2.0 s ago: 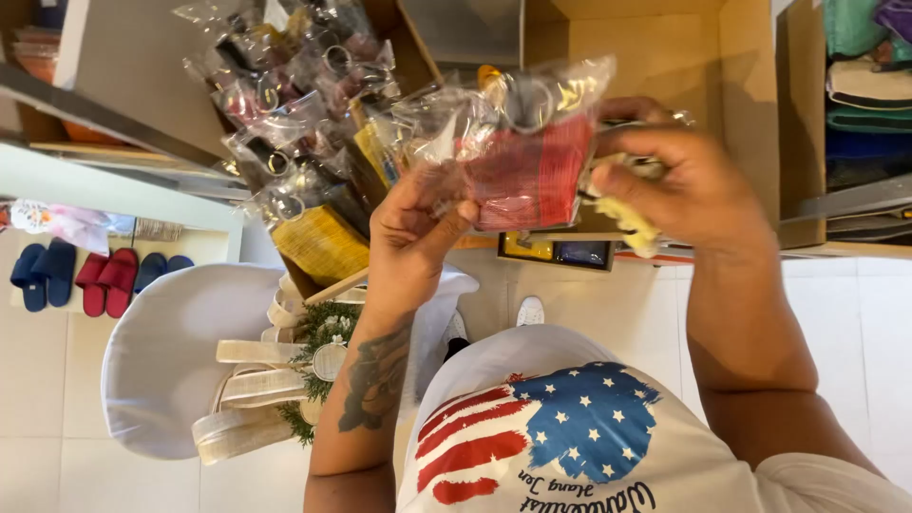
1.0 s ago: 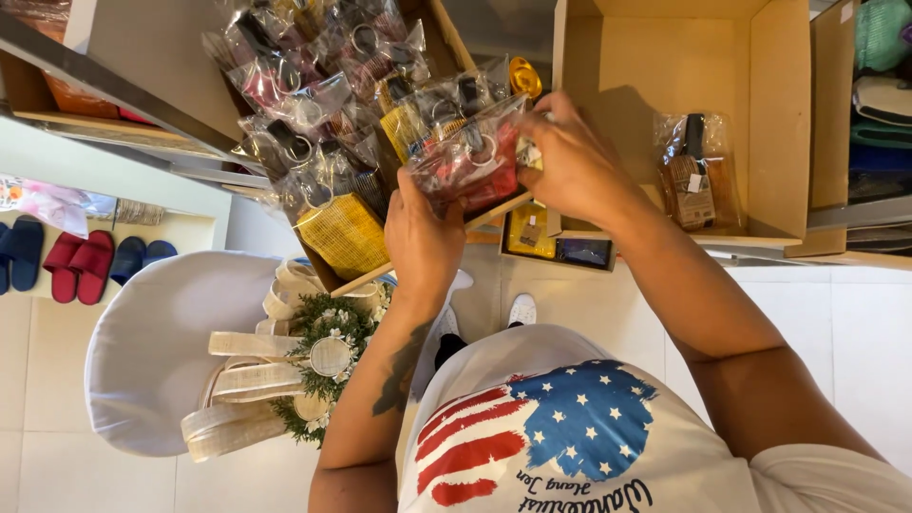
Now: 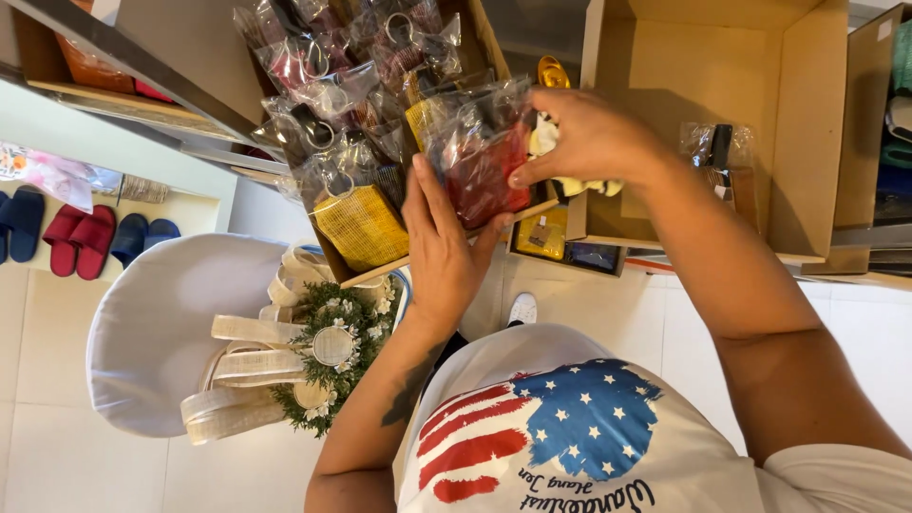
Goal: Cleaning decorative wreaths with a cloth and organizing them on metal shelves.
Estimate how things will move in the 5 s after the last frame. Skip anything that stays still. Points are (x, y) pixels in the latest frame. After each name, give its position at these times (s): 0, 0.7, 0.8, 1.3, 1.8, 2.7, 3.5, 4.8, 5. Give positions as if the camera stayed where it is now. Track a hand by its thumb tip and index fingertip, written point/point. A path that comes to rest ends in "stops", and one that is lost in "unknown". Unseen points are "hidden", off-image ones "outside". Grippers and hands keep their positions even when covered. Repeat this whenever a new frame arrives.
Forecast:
red pouches in clear plastic: (482, 160) (464, 143) (476, 154) (495, 170) (495, 162) stops
yellow cleaning cloth: (549, 145) (519, 136) (524, 140) (578, 136) (582, 197) (751, 177) (631, 165) (492, 201) (509, 188)
orange pouch in clear plastic: (721, 168) (721, 168) (721, 168) (721, 168) (721, 168) (691, 177) (560, 165) (455, 201) (471, 192)
cardboard box of packaged pouches: (388, 125) (388, 125) (388, 125) (388, 125) (388, 125) (388, 125) (388, 125) (408, 144) (408, 144)
left hand: (510, 216)/(422, 165) (503, 225)/(491, 220) (515, 222)/(494, 215) (492, 209)/(459, 156) (556, 220)/(549, 156) (696, 181)/(660, 168) (566, 170)/(583, 147) (429, 267)/(370, 214) (430, 265)/(372, 213)
right hand: (520, 189)/(534, 126) (513, 149)/(525, 88) (522, 168)/(523, 112) (567, 154)/(550, 104) (607, 225)/(605, 208) (754, 187)/(746, 145) (626, 201)/(612, 154) (472, 214)/(480, 194) (488, 202)/(504, 187)

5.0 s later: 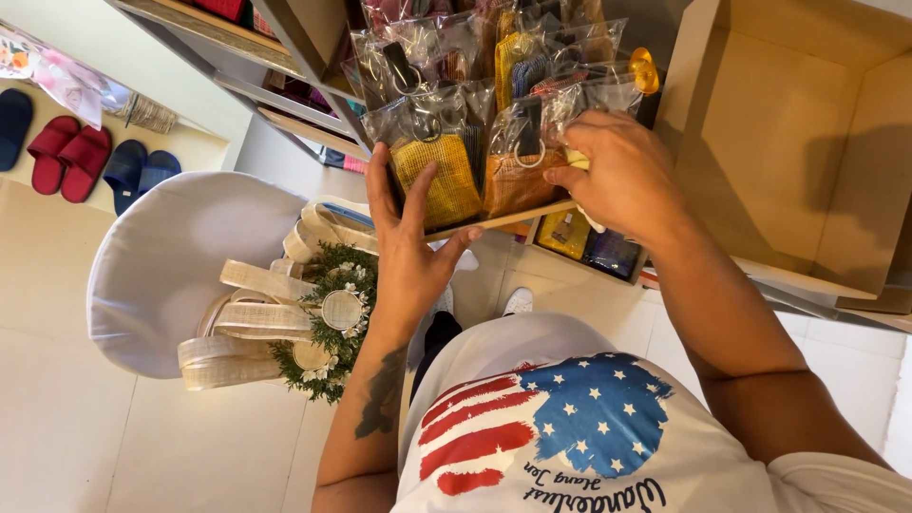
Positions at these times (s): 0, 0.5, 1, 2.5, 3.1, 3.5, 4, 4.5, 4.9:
yellow cleaning cloth: (579, 164) (619, 173) (593, 220) hidden (488, 161) (589, 198) (754, 216) (766, 201) (730, 171)
orange pouch in clear plastic: (522, 168) (448, 62) stops
cardboard box of packaged pouches: (487, 100) (491, 100) (485, 92) (475, 18) (468, 23) outside stops
small gold ingot ornament: (644, 70) (644, 70) (644, 70) (644, 70) (644, 70) (644, 70) (644, 70) (678, 62) (658, 75)
left hand: (483, 228)/(440, 163) (475, 229)/(434, 163) (469, 222)/(453, 212) (419, 124)/(344, 91) (462, 135)/(410, 79) (524, 164)/(511, 111) (676, 108)/(659, 62) (656, 90)/(666, 60) (651, 106)/(666, 70)
right hand: (554, 174)/(572, 162) (591, 176)/(592, 116) (579, 227)/(567, 203) (479, 154)/(467, 132) (493, 160)/(485, 130) (587, 173)/(585, 145) (790, 177)/(791, 158) (785, 161)/(784, 144) (724, 137)/(732, 113)

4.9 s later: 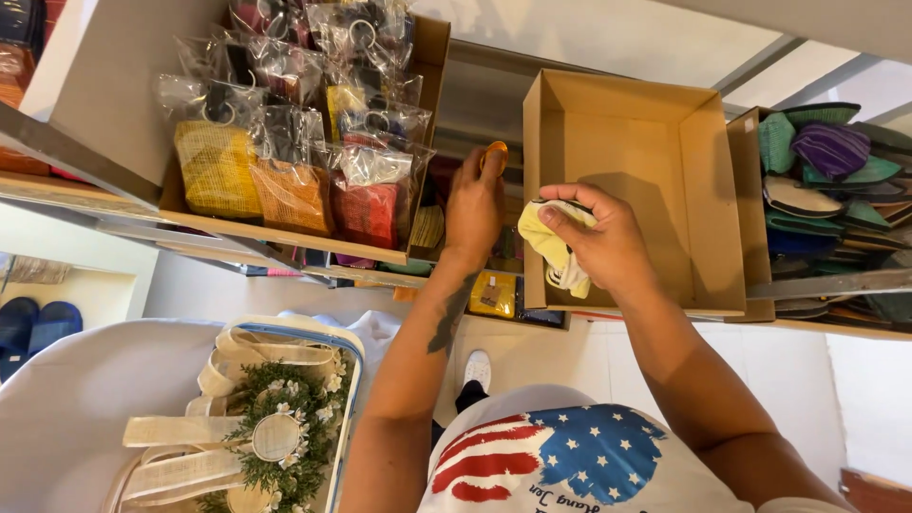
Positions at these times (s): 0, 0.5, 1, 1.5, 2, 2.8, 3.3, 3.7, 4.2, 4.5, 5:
yellow cleaning cloth: (556, 242) (566, 205) (558, 186) (562, 199) (680, 198) (609, 102) (666, 205) (655, 216) (464, 347) (367, 395) (324, 434)
plain open cardboard box: (631, 192) (648, 165) (644, 162) (644, 162) (659, 172) (659, 161) (632, 167) (610, 156) (594, 172) stops
small gold ingot ornament: (494, 155) (490, 151) (501, 151) (493, 141) (465, 141) stops
green wreath with cream ribbon: (275, 436) (275, 436) (275, 436) (275, 436) (275, 436) (275, 436) (275, 436) (275, 436) (275, 436) (275, 436) (267, 417)
left hand: (500, 180)/(500, 150) (492, 176)/(494, 151) (496, 162)/(495, 139) (500, 153)/(493, 127) (624, 301)/(618, 240) (592, 254)/(575, 245) (581, 256)/(570, 244) (570, 266)/(565, 248) (410, 350)/(419, 299) (338, 417)/(346, 383) (297, 426)/(277, 434)
right hand: (542, 214)/(544, 191) (550, 191)/(547, 161) (549, 197)/(539, 172) (551, 206)/(545, 175) (683, 183)/(687, 154) (609, 129)/(604, 93) (702, 214)/(677, 211) (699, 238)/(689, 193) (501, 359)/(470, 306) (367, 411)/(350, 373) (310, 437)/(307, 410)

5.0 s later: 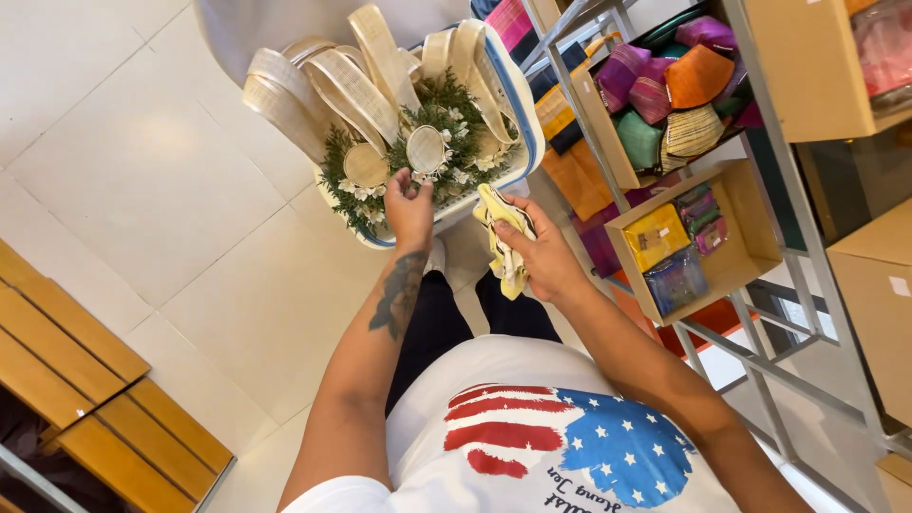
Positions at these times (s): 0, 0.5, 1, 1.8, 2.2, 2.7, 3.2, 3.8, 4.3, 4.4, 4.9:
yellow cleaning cloth: (504, 235) (476, 184) (443, 155) (455, 126) (527, 154) (621, 185) (617, 184) (665, 365) outside outside outside
green wreath with cream ribbon: (425, 150) (436, 159) (428, 176) (431, 158) (470, 171) (526, 194) (529, 188) (519, 166) (740, 325) (789, 346) outside
left hand: (432, 184)/(408, 170) (422, 159)/(391, 143) (397, 132)/(387, 122) (415, 118)/(413, 105) (368, 109)/(333, 56) (426, 124)/(522, 130) (527, 223)/(529, 167) (526, 225)/(522, 179) (838, 435)/outside (898, 457)/outside outside
right hand: (497, 225)/(507, 198) (478, 158)/(483, 155) (433, 122)/(439, 88) (419, 110)/(431, 102) (498, 141)/(484, 127) (580, 146)/(584, 139) (602, 121)/(594, 119) (639, 356)/(640, 317) outside outside outside

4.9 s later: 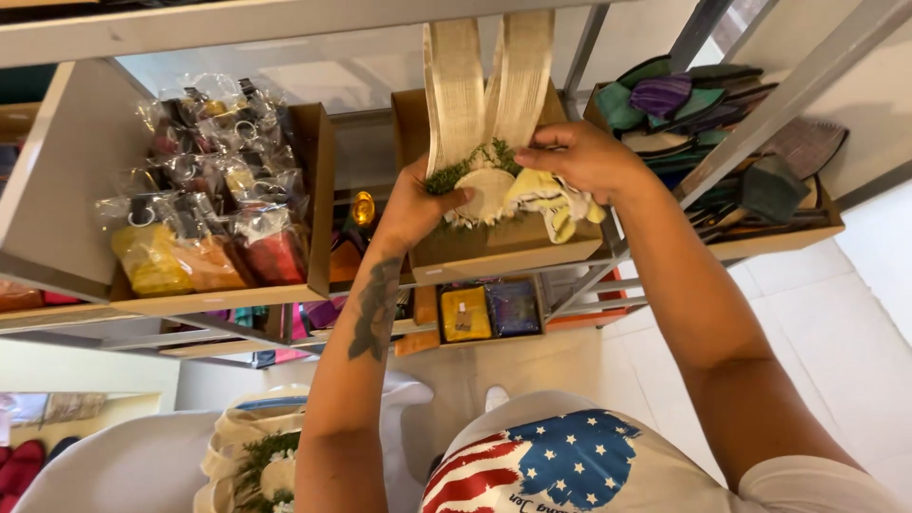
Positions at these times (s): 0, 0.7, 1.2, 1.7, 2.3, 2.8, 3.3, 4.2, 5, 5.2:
yellow cleaning cloth: (553, 200) (540, 128) (535, 128) (533, 129) (539, 137) (435, 254) (289, 473) outside outside outside
green wreath with cream ribbon: (482, 194) (488, 139) (484, 136) (482, 137) (488, 143) (506, 161) (506, 161) hidden hidden hidden
left hand: (477, 202)/(470, 169) (485, 125)/(457, 88) (474, 121)/(448, 106) (440, 113)/(430, 119) (472, 142)/(427, 114) (410, 247)/(403, 221) (260, 484)/(249, 470) outside outside outside
right hand: (516, 167)/(527, 169) (523, 90)/(528, 88) (520, 89)/(529, 96) (518, 94)/(532, 91) (525, 104)/(535, 80) (415, 221)/(406, 208) (280, 483)/(265, 447) outside outside outside

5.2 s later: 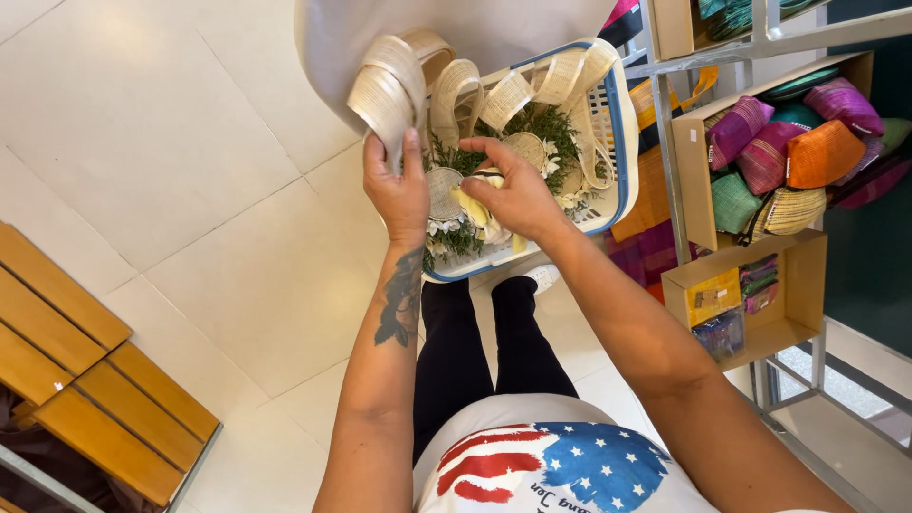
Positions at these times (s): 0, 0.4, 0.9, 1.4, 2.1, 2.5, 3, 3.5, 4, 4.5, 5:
yellow cleaning cloth: (484, 204) (464, 185) (473, 175) (587, 268) (560, 240) (608, 225) (655, 213) (776, 233) (885, 466) outside hidden
green wreath with cream ribbon: (443, 192) (439, 202) (446, 198) (482, 241) (501, 223) (459, 208) (476, 224) (534, 278) (570, 285) (545, 256) (529, 315)
left hand: (412, 129)/(398, 122) (419, 179)/(407, 172) (399, 171)/(360, 139) (559, 261)/(535, 267) (504, 228)/(483, 163) (447, 209)/(434, 171) (472, 242)/(456, 184) (531, 322)/(526, 267) (587, 351)/(578, 277) (571, 352)/(572, 294) (581, 412)/(605, 355)
right hand: (466, 189)/(457, 146) (442, 152)/(437, 83) (443, 144)/(437, 124) (555, 265)/(544, 220) (537, 230)/(531, 199) (601, 204)/(601, 161) (706, 179)/(673, 153) (777, 212)/(822, 171) (846, 461)/outside outside (694, 311)/(688, 279)

